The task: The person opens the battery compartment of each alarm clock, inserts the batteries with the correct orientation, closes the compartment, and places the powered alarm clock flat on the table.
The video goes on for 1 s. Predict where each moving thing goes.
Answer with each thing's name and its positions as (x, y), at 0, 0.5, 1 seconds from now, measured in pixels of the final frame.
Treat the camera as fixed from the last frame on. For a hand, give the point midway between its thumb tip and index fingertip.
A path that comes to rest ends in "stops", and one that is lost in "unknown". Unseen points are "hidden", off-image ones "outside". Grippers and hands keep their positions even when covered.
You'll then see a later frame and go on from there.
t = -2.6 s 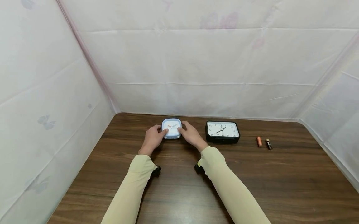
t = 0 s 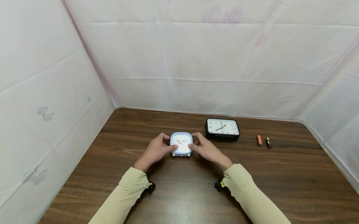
light blue alarm clock: (181, 144) (183, 147) (187, 151)
left hand: (169, 144) (170, 146) (175, 148)
right hand: (185, 140) (189, 143) (193, 149)

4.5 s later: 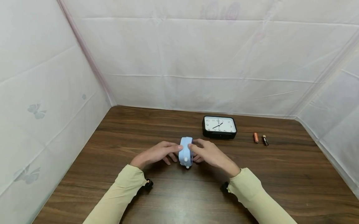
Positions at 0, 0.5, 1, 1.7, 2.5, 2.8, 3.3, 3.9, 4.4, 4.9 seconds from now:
left hand: (177, 148) (177, 149) (177, 152) stops
right hand: (186, 143) (185, 144) (185, 145) (184, 144) (192, 148) (195, 151) (197, 153) (198, 153) (192, 155) (190, 158)

